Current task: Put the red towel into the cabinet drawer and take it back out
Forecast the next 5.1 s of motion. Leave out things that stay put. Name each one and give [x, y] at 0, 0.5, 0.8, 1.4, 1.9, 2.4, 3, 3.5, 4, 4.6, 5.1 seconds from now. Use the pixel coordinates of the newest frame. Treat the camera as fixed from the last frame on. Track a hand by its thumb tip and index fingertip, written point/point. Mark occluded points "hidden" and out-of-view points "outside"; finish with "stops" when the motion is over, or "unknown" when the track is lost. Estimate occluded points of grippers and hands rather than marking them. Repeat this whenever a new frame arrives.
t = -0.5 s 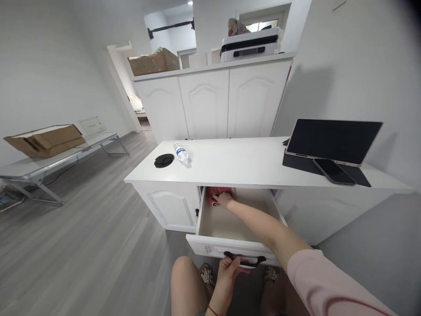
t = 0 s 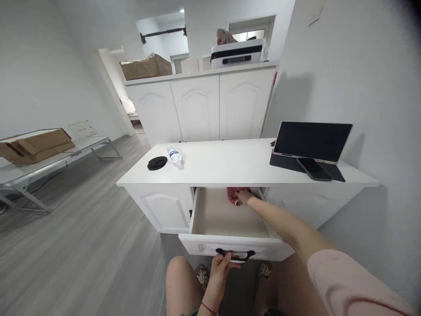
red patterned towel: [236, 195] [243, 216] [234, 225] [270, 224] [232, 224] [201, 231] [245, 232] [269, 236] [240, 240] [240, 237] [240, 235]
white drawer with black handle: [236, 249] [236, 249] [236, 249] [234, 233] hidden hidden [234, 227] stops
left hand: [230, 254]/[228, 264] [231, 254]/[230, 262] [230, 253]/[231, 263] [229, 236]/[228, 246] unknown
right hand: [242, 204]/[235, 195] [252, 228]/[237, 215] [246, 239]/[233, 233] [285, 226]/[266, 214] [241, 237]/[226, 220] [207, 237]/[195, 231] [252, 238]/[240, 227] [263, 245]/[268, 229] [223, 239]/[224, 235] unknown

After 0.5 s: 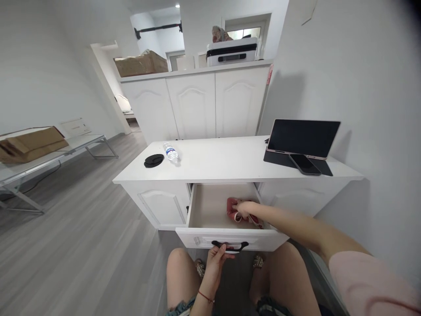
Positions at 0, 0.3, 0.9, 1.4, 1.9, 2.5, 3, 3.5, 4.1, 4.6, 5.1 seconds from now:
red patterned towel: [237, 211] [229, 219] [262, 216] [227, 217] [197, 225] [240, 225] [262, 229] [234, 233] [235, 230] [235, 228] hidden
white drawer with black handle: [230, 241] [230, 240] [228, 225] hidden hidden [229, 220] stops
left hand: [225, 245]/[225, 253] [225, 245]/[225, 253] [223, 229]/[223, 239] unknown
right hand: [246, 221]/[232, 210] [240, 232]/[228, 226] [275, 217]/[258, 206] [235, 229]/[221, 214] [203, 230]/[192, 224] [245, 230]/[235, 220] [256, 237]/[261, 222] [219, 232]/[219, 228] unknown

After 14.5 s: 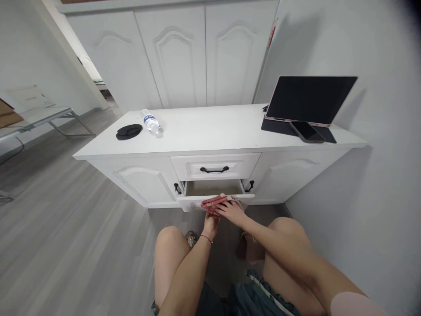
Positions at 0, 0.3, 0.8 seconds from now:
red patterned towel: [217, 205] [242, 205] hidden
right hand: [221, 213]/[213, 210] [242, 213]/[235, 204] unknown

